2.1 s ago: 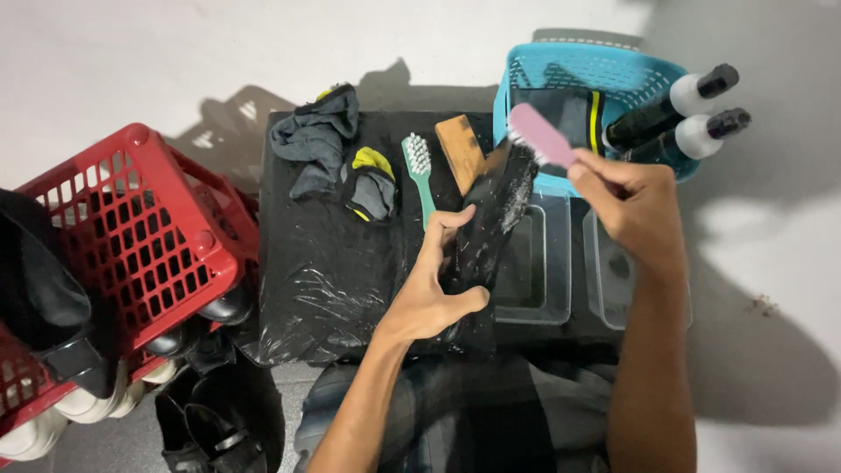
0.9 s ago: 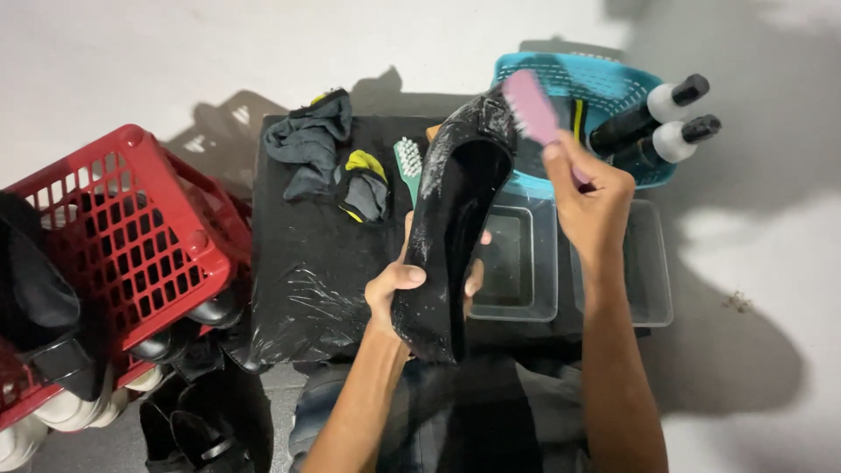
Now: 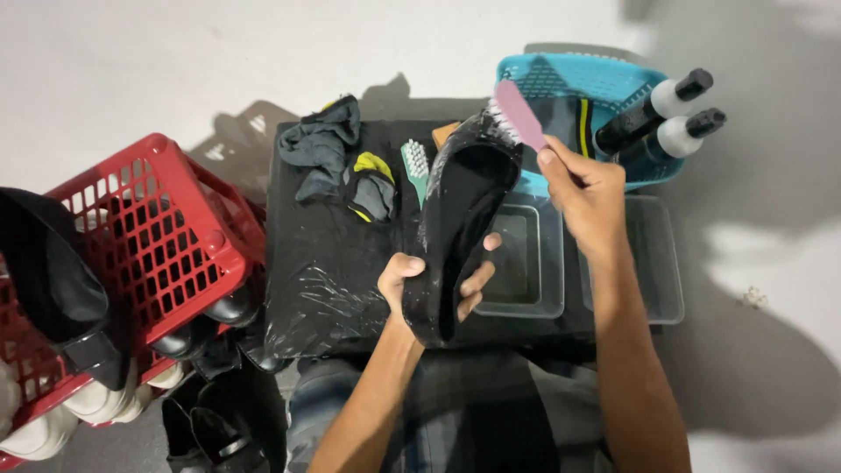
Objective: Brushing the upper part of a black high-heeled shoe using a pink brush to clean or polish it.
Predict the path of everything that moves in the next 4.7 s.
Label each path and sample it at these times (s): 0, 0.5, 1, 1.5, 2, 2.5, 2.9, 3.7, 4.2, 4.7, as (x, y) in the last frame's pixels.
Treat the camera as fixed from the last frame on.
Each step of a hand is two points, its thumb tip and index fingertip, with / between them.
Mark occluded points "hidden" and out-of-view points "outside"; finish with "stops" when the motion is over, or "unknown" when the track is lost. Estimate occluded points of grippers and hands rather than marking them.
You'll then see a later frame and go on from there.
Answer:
black pointed high-heeled shoe: (456, 223) (449, 221) (436, 213) (415, 199) (407, 195) (417, 198) (418, 193) (433, 199) (422, 183) (442, 171)
pink brush: (527, 126) (527, 134) (511, 119) (485, 142) (471, 184) (498, 147) (513, 115) (514, 116) (483, 175) (508, 182)
left hand: (414, 267)/(484, 220) (402, 266)/(471, 227) (384, 263)/(457, 222) (363, 251)/(424, 230) (345, 249)/(402, 261) (353, 258)/(407, 267) (351, 253)/(403, 270) (374, 249)/(441, 250) (363, 231)/(431, 222) (400, 235)/(433, 218)
right hand: (546, 158)/(544, 138) (554, 157)/(547, 139) (535, 149)/(527, 132) (500, 185)/(500, 162) (496, 202)/(491, 184) (521, 175)/(516, 156) (534, 153)/(530, 127) (534, 149)/(510, 133) (502, 194)/(496, 199) (521, 194)/(512, 204)

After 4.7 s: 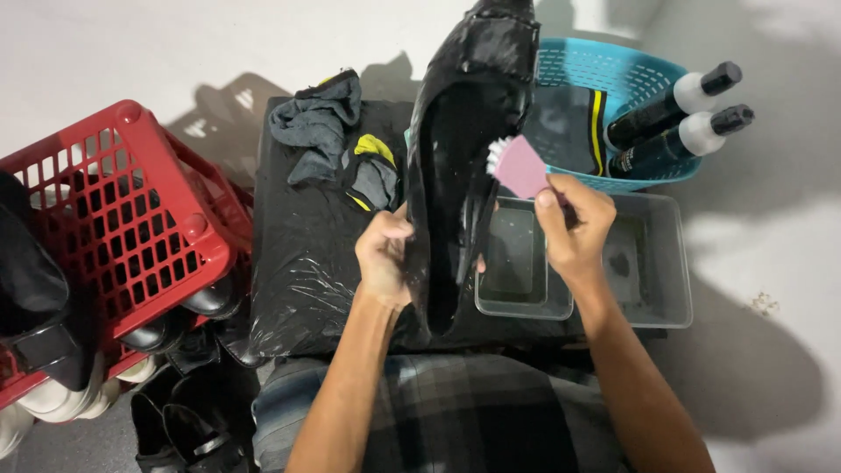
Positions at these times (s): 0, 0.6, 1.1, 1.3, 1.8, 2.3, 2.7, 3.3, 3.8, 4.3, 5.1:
black pointed high-heeled shoe: (460, 158) (445, 186) (438, 188) (427, 184) (433, 179) (429, 173) (407, 133) (419, 167) (426, 175) (410, 184) (416, 189)
pink brush: (527, 173) (494, 215) (488, 227) (486, 231) (425, 328) (451, 306) (513, 146) (439, 195) (455, 197) (457, 203) (442, 172)
left hand: (411, 228)/(447, 210) (422, 236)/(454, 208) (383, 231)/(380, 230) (374, 233)/(372, 232) (399, 216)/(430, 208) (394, 199)/(421, 191) (422, 196)/(435, 152) (450, 249)/(405, 159) (453, 256)/(409, 189) (438, 260)/(393, 200) (443, 242)/(400, 185)
right hand: (542, 187)/(529, 199) (507, 219)/(517, 239) (494, 228)/(526, 256) (488, 235)/(528, 259) (429, 325)/(481, 305) (463, 298)/(510, 282) (560, 146)/(553, 195) (481, 213)/(466, 188) (502, 164)/(495, 140) (493, 180)/(488, 156) (482, 198)/(467, 175)

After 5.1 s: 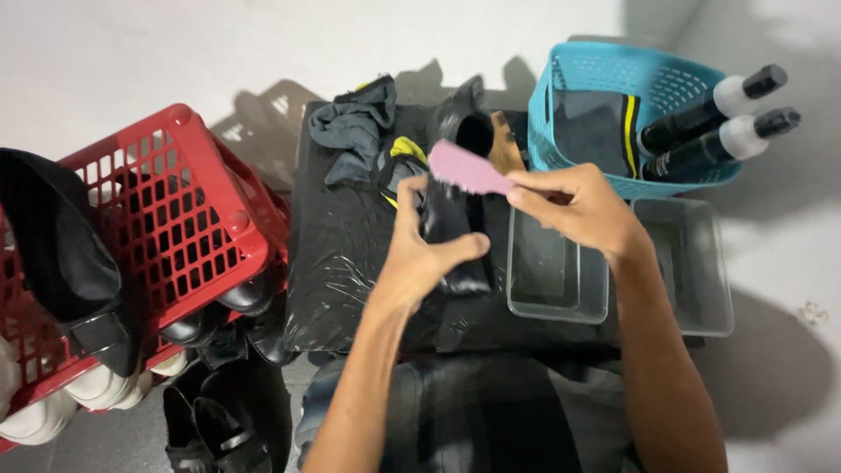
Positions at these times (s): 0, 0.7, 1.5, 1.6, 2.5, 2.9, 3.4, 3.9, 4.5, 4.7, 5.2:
black pointed high-heeled shoe: (456, 191) (469, 149) (465, 143) (464, 142) (449, 158) (449, 155) (456, 162) (457, 167) (456, 174) (457, 174) (463, 205)
pink brush: (480, 175) (495, 203) (505, 187) (495, 255) (536, 230) (532, 227) (565, 213) (500, 210) (499, 206) (494, 211) (496, 179)
left hand: (482, 243)/(440, 186) (479, 219)/(433, 135) (439, 171)/(436, 125) (433, 175)/(429, 130) (419, 187)/(413, 143) (413, 184)/(408, 144) (447, 197)/(428, 151) (436, 192)/(435, 152) (444, 205)/(430, 169) (452, 217)/(433, 167) (454, 255)/(437, 175)
right hand: (520, 201)/(505, 178) (528, 211)/(509, 190) (549, 200)/(529, 178) (531, 261)/(508, 250) (553, 269)/(547, 268) (546, 269)/(541, 268) (608, 223)/(614, 255) (529, 217)/(521, 229) (527, 200)/(538, 224) (523, 214)/(523, 224) (525, 217)/(514, 206)

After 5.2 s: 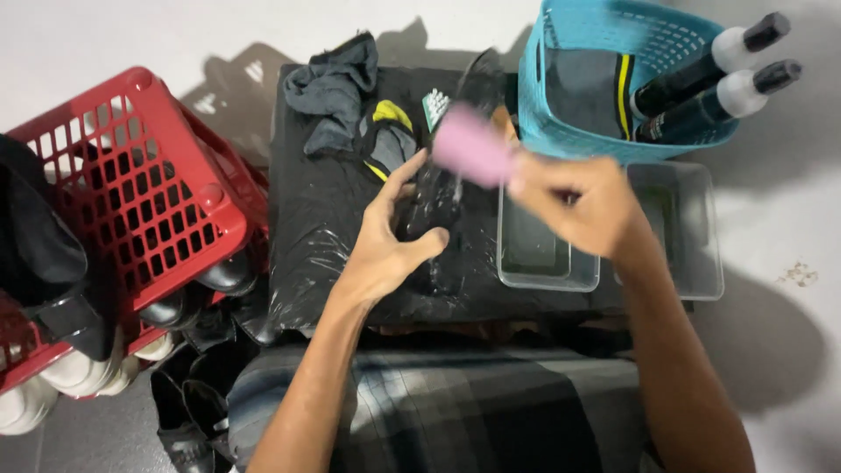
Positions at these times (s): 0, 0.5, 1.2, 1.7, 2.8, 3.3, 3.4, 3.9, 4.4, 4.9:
black pointed high-heeled shoe: (449, 181) (450, 180) (429, 159) (399, 153) (441, 182) (467, 179) (483, 169) (469, 159) (437, 167) (409, 168)
pink brush: (484, 152) (516, 108) (463, 193) (487, 105) (482, 108) (532, 72) (548, 58) (505, 175) (481, 213) (473, 214)
left hand: (441, 234)/(421, 149) (448, 244)/(429, 157) (425, 235)/(387, 151) (420, 255)/(405, 179) (439, 264)/(425, 192) (459, 259)/(442, 187) (473, 262)/(457, 192) (417, 160)/(444, 180) (407, 166)/(417, 191) (394, 167)/(392, 186)
right hand: (514, 192)/(503, 181) (533, 144)/(529, 119) (490, 217)/(476, 201) (509, 144)/(501, 112) (503, 143)/(487, 132) (556, 104)/(551, 76) (566, 90)/(558, 61) (541, 193)/(534, 185) (526, 227)/(539, 245) (514, 230)/(493, 221)

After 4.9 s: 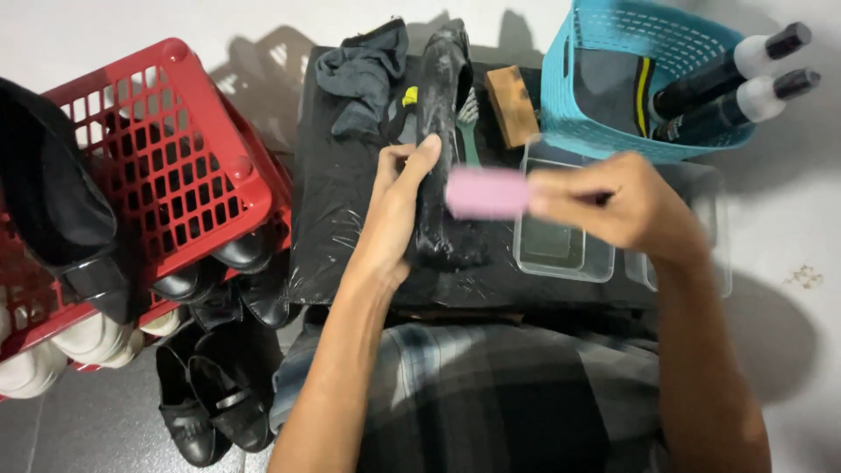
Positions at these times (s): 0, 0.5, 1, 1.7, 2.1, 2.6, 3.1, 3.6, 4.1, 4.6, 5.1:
black pointed high-heeled shoe: (444, 145) (460, 145) (459, 129) (450, 123) (442, 127) (453, 150) (467, 162) (462, 129) (495, 137) (493, 145) (466, 152)
pink brush: (502, 193) (486, 211) (497, 249) (475, 235) (523, 220) (493, 212) (487, 159) (541, 129) (526, 172) (584, 108) (496, 165)
left hand: (432, 141)/(425, 162) (457, 135)/(438, 146) (477, 137)/(437, 138) (472, 134)/(431, 130) (450, 131)/(421, 135) (411, 134)/(440, 146) (424, 144)/(450, 151) (487, 174)/(482, 150) (489, 187)/(509, 195) (444, 196)/(508, 225) (428, 189)/(484, 206)
right hand: (542, 210)/(521, 202) (517, 220)/(497, 191) (527, 247)/(512, 230) (506, 240)/(488, 229) (557, 228)/(538, 208) (525, 218)/(512, 195) (511, 184)/(498, 161) (584, 138)/(584, 179) (545, 181)/(563, 216) (603, 132)/(609, 181) (519, 181)/(547, 231)

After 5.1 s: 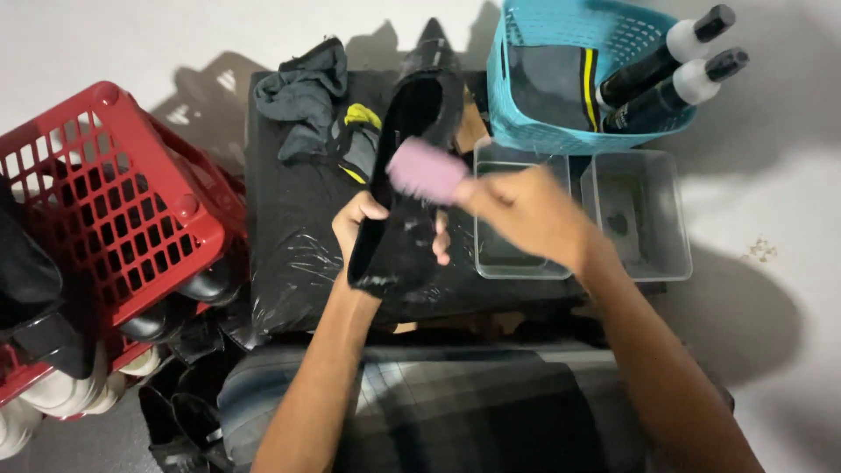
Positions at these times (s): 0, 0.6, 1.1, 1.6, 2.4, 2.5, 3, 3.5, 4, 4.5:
black pointed high-heeled shoe: (410, 164) (418, 148) (420, 143) (404, 152) (420, 158) (421, 159) (418, 155) (419, 164) (417, 171) (404, 167)
pink brush: (438, 176) (524, 190) (496, 187) (508, 175) (473, 152) (434, 227) (447, 185) (511, 108) (486, 122) (428, 207)
left hand: (376, 205)/(434, 217) (402, 209)/(420, 193) (398, 210)/(413, 188) (377, 196)/(433, 190) (403, 191)/(434, 195) (394, 202)/(408, 206) (408, 193)/(428, 201) (382, 215)/(447, 223) (383, 220)/(442, 230) (378, 219)/(433, 229)
right hand: (461, 191)/(496, 237) (536, 188)/(558, 233) (499, 212)/(511, 235) (535, 186)/(545, 220) (501, 157)/(515, 203) (455, 214)/(476, 256) (478, 175)/(494, 233) (550, 113)/(553, 170) (522, 129)/(520, 174) (451, 186)/(464, 207)

